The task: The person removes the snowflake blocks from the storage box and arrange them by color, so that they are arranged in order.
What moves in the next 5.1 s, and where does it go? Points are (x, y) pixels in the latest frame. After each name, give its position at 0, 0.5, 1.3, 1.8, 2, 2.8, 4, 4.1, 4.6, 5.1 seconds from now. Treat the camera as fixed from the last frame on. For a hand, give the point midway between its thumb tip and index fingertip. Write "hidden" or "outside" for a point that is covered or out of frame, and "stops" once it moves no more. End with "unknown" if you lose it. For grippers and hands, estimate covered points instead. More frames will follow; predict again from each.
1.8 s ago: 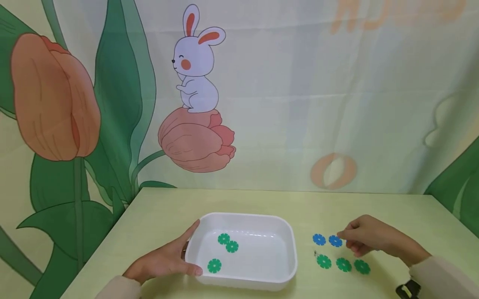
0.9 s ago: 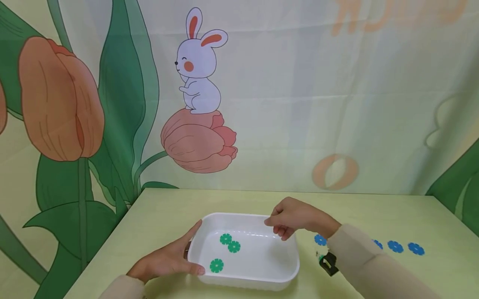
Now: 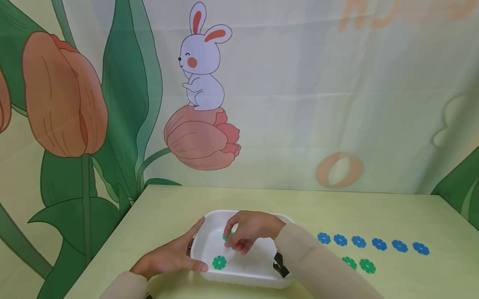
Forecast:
green snowflake block: (219, 262) (219, 262) (219, 262) (226, 254) (233, 245) (267, 230) (323, 227) (327, 228) (353, 239) (378, 255)
right hand: (228, 236) (222, 247) (223, 253) (230, 242) (235, 235) (270, 223) (320, 220) (324, 221) (348, 231) (371, 245)

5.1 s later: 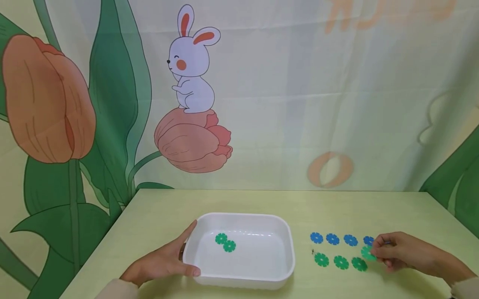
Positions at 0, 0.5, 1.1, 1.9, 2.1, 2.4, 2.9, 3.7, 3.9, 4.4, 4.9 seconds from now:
green snowflake block: (369, 252) (378, 261) (379, 264) stops
right hand: (362, 243) (371, 252) (372, 256) (374, 244) (356, 229) (316, 214) (269, 208) (227, 223) (223, 227) (223, 236) (222, 239)

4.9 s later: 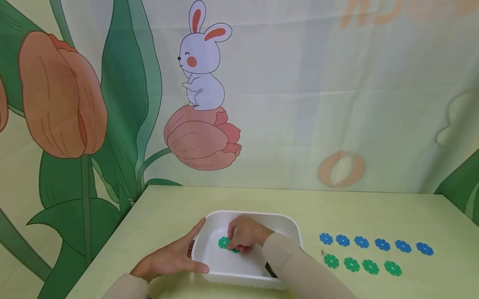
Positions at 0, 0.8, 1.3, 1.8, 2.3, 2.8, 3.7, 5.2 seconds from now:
green snowflake block: (225, 243) (221, 244) (232, 234) (249, 221) (279, 220) (308, 222) (360, 234) hidden
right hand: (230, 237) (229, 236) (238, 226) (256, 216) (284, 215) (309, 217) (358, 229) unknown

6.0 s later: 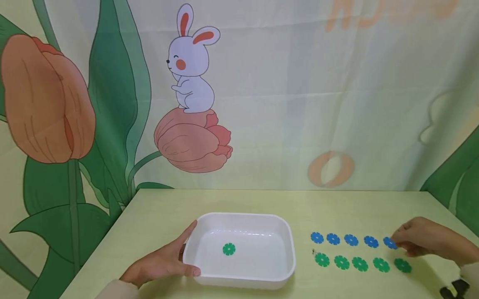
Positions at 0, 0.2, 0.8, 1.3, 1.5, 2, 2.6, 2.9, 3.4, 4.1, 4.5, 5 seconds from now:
green snowflake block: (229, 249) (229, 249) (229, 249) (229, 249) (229, 249) (229, 249) (228, 249) (228, 248) (228, 244) (256, 220) (281, 215) (317, 215)
right hand: (383, 234) (362, 224) (283, 214) (250, 219) (238, 223) (229, 238) (231, 241) (229, 240) (230, 234) (256, 213) (279, 209) (313, 210)

